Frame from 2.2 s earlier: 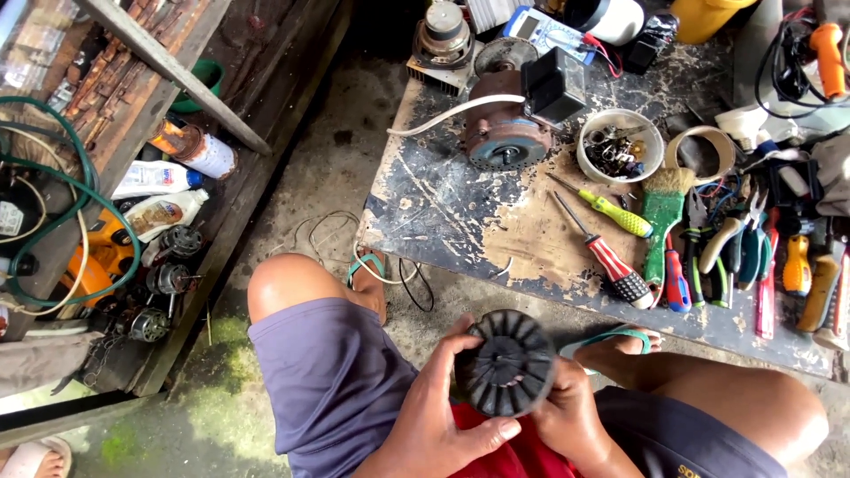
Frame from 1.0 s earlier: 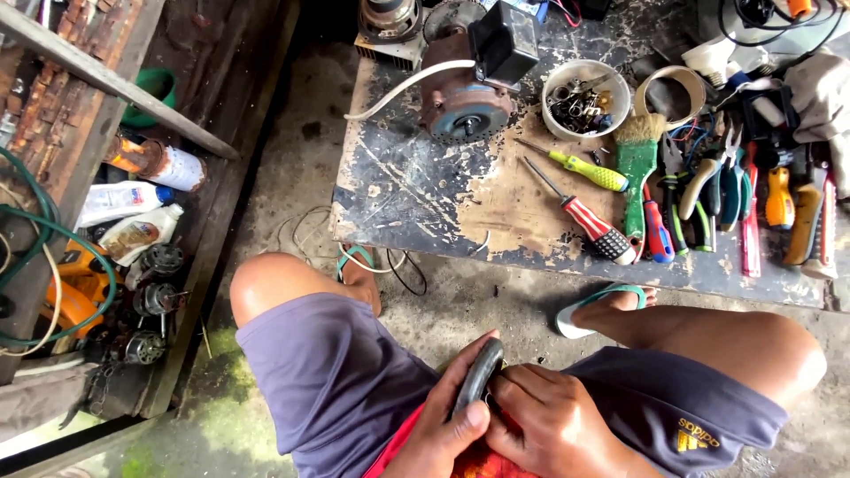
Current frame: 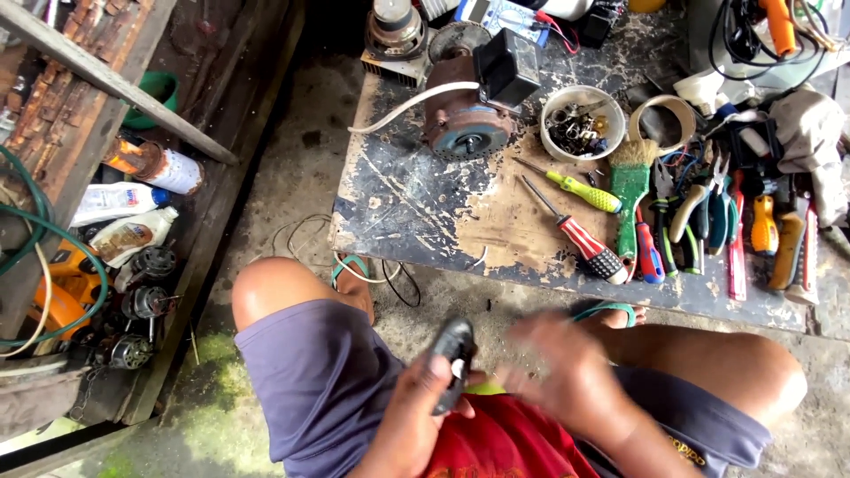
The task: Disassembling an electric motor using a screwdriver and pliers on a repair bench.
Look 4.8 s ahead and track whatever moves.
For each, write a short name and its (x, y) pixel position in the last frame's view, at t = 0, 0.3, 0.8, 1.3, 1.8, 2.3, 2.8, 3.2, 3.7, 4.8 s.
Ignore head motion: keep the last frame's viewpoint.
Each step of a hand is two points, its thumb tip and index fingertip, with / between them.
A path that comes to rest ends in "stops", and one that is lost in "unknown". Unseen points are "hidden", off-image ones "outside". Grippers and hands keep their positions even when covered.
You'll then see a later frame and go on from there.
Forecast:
black round impeller disc: (449, 364) (426, 323) (404, 225) (423, 228) (428, 225) (427, 224) (428, 222) (426, 221) (432, 225) (427, 219)
stars-and-stripes handled screwdriver: (579, 236) (580, 229) (487, 295) (481, 283) (494, 291) (509, 279) (524, 264) (520, 265) (531, 275) (576, 228)
left hand: (444, 366)/(470, 342) (395, 316)/(431, 304) (404, 225)/(402, 216) (421, 236)/(423, 223) (431, 238)/(432, 223) (431, 247)/(427, 229) (432, 250)/(422, 231) (432, 247)/(423, 234) (435, 244)/(427, 232) (432, 237)/(423, 222)
right hand: (504, 365)/(517, 350) (586, 260)/(598, 228) (502, 322)/(502, 293) (502, 312)/(502, 283) (519, 308)/(507, 298) (564, 270)/(547, 285) (554, 288)/(571, 270) (554, 283)/(561, 266) (559, 282)/(556, 279) (606, 215)/(612, 193)

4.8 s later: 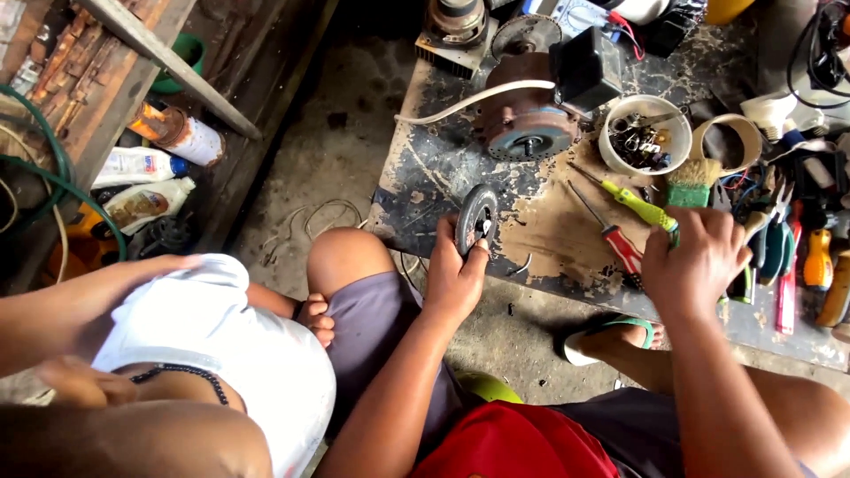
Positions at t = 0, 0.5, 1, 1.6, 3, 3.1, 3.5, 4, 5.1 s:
black round impeller disc: (477, 222) (477, 224) (470, 242) (477, 243) (486, 227) (486, 224) (482, 227) (477, 224) (448, 214)
lime-green handled screwdriver: (631, 200) (605, 223) (659, 216) stops
orange-yellow handled screwdriver: (818, 255) (818, 255) (818, 255) (818, 255) (818, 255) (818, 255) (818, 255) (818, 255) outside
left hand: (482, 242)/(471, 225) (483, 247)/(471, 230) (474, 259)/(461, 238) (480, 261)/(466, 238) (493, 235)/(479, 223) (494, 233)/(475, 220) (486, 240)/(472, 218) (478, 234)/(464, 206) (449, 222)/(439, 205)
right hand: (661, 235)/(669, 214) (610, 261)/(623, 246) (704, 268)/(709, 262) (707, 290)/(720, 279) outside outside outside (817, 272)/(840, 282) outside

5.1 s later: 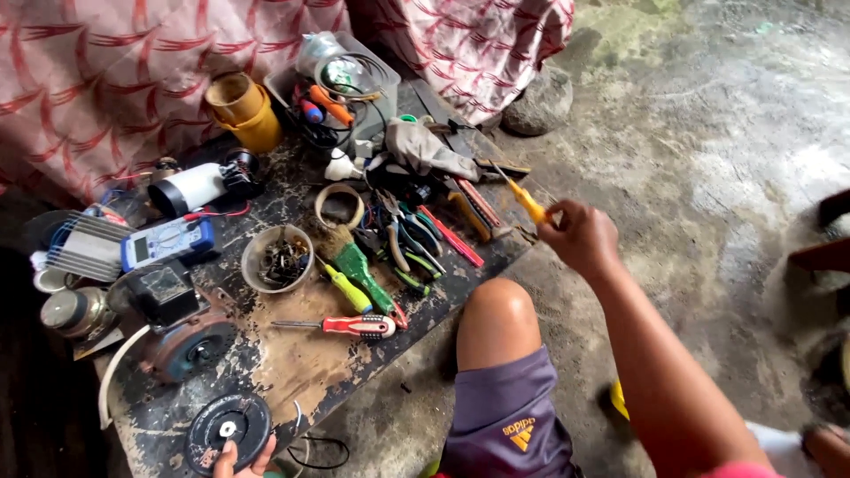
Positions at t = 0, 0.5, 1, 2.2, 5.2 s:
black round impeller disc: (228, 432) (231, 434) (227, 437) (229, 434) (259, 424)
stars-and-stripes handled screwdriver: (340, 325) (340, 325) (340, 325) (340, 325) (329, 463)
lime-green handled screwdriver: (343, 284) (343, 284) (343, 284) (380, 273) (386, 284)
left hand: (228, 442)/(221, 430) (228, 448)/(211, 437) (228, 449)/(215, 437) (230, 447)/(214, 432) (331, 420)/(325, 421)
right hand: (539, 225)/(544, 218) (535, 246)/(551, 222) (429, 304)/(427, 298) (374, 311)/(380, 290) outside/(341, 463)

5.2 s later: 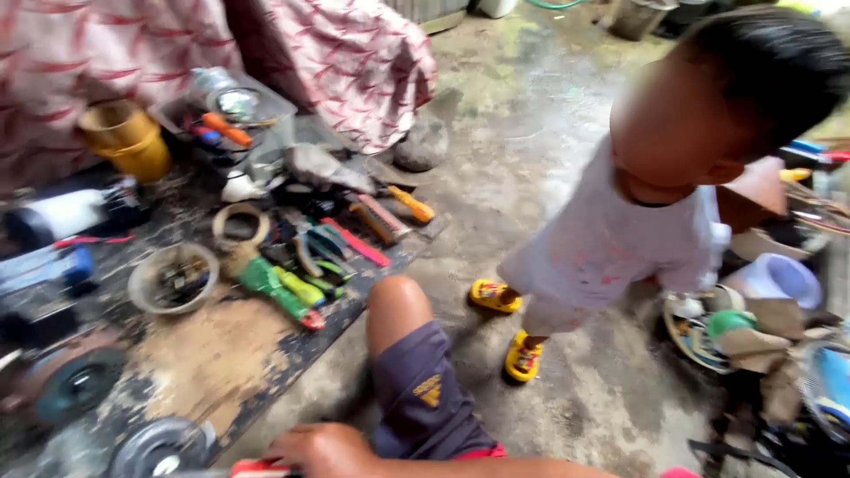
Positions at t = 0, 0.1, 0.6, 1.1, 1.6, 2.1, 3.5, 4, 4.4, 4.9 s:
black round impeller disc: (162, 454) (172, 458) (145, 469) (144, 467) (153, 459) (153, 455) (153, 443) stops
stars-and-stripes handled screwdriver: (252, 469) (262, 468) (245, 471) (246, 471) outside (256, 462) (264, 436) (269, 421) (257, 428) (263, 430)
left hand: (250, 432)/(242, 438) (184, 471)/outside outside/(139, 467) (154, 476)/(146, 468) (159, 473)/(151, 463) (154, 470)/(155, 457) (159, 457)/(158, 447) (163, 449)/(159, 437) (164, 446)/(146, 442) (163, 449)/(146, 441)
right hand: (291, 473)/(267, 459) outside/(279, 470) outside/(261, 460) outside/(262, 463) (278, 472)/outside (279, 467)/(288, 474) (290, 443)/(297, 440) (291, 427)/(283, 409) (286, 440)/(267, 419) (293, 441)/(281, 422)

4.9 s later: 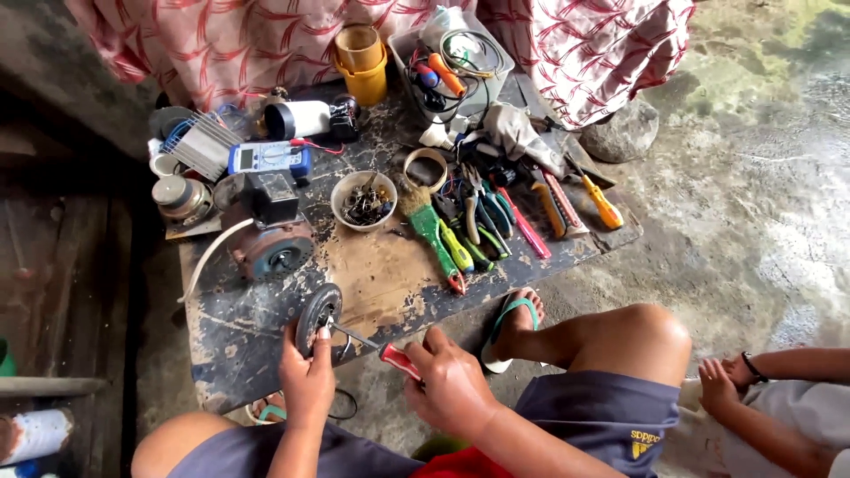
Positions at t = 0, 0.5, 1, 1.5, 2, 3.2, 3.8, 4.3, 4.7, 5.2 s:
stars-and-stripes handled screwdriver: (396, 357) (385, 366) (396, 351) (412, 277) (412, 288) stops
left hand: (322, 331)/(313, 318) (315, 333)/(305, 317) (318, 334)/(313, 321) (330, 346)/(315, 318) (319, 354)/(310, 315) (317, 351)/(305, 320) (321, 348)/(310, 319) (316, 350)/(307, 320) (317, 351)/(306, 320) (332, 346)/(325, 326)
right hand: (415, 379)/(410, 358) (393, 385)/(397, 388) (412, 368)/(408, 354) (415, 299)/(414, 278) (331, 328)/(336, 328) (332, 327)/(333, 313) (338, 320)/(339, 318) (329, 324)/(334, 312) (325, 312)/(323, 316) (340, 328)/(335, 319)

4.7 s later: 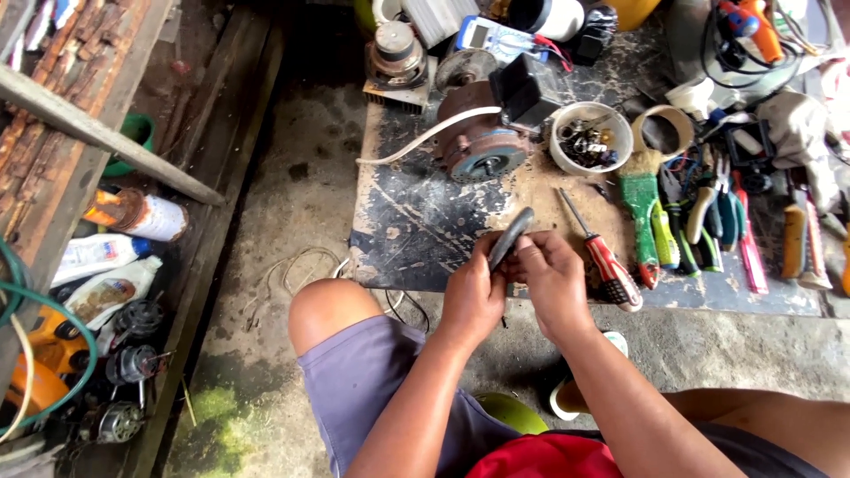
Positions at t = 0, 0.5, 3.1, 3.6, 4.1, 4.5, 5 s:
black round impeller disc: (510, 239) (505, 239) (511, 214) (511, 222) (510, 230) (514, 237) (511, 237)
left hand: (505, 275)/(506, 238) (494, 272)/(492, 249) unknown
right hand: (520, 239)/(514, 241) (512, 259)/(514, 248) (507, 246)/(491, 233) (524, 239)/(507, 225) (510, 258)/(514, 239) (538, 256)/(541, 247) (540, 252)/(544, 246)

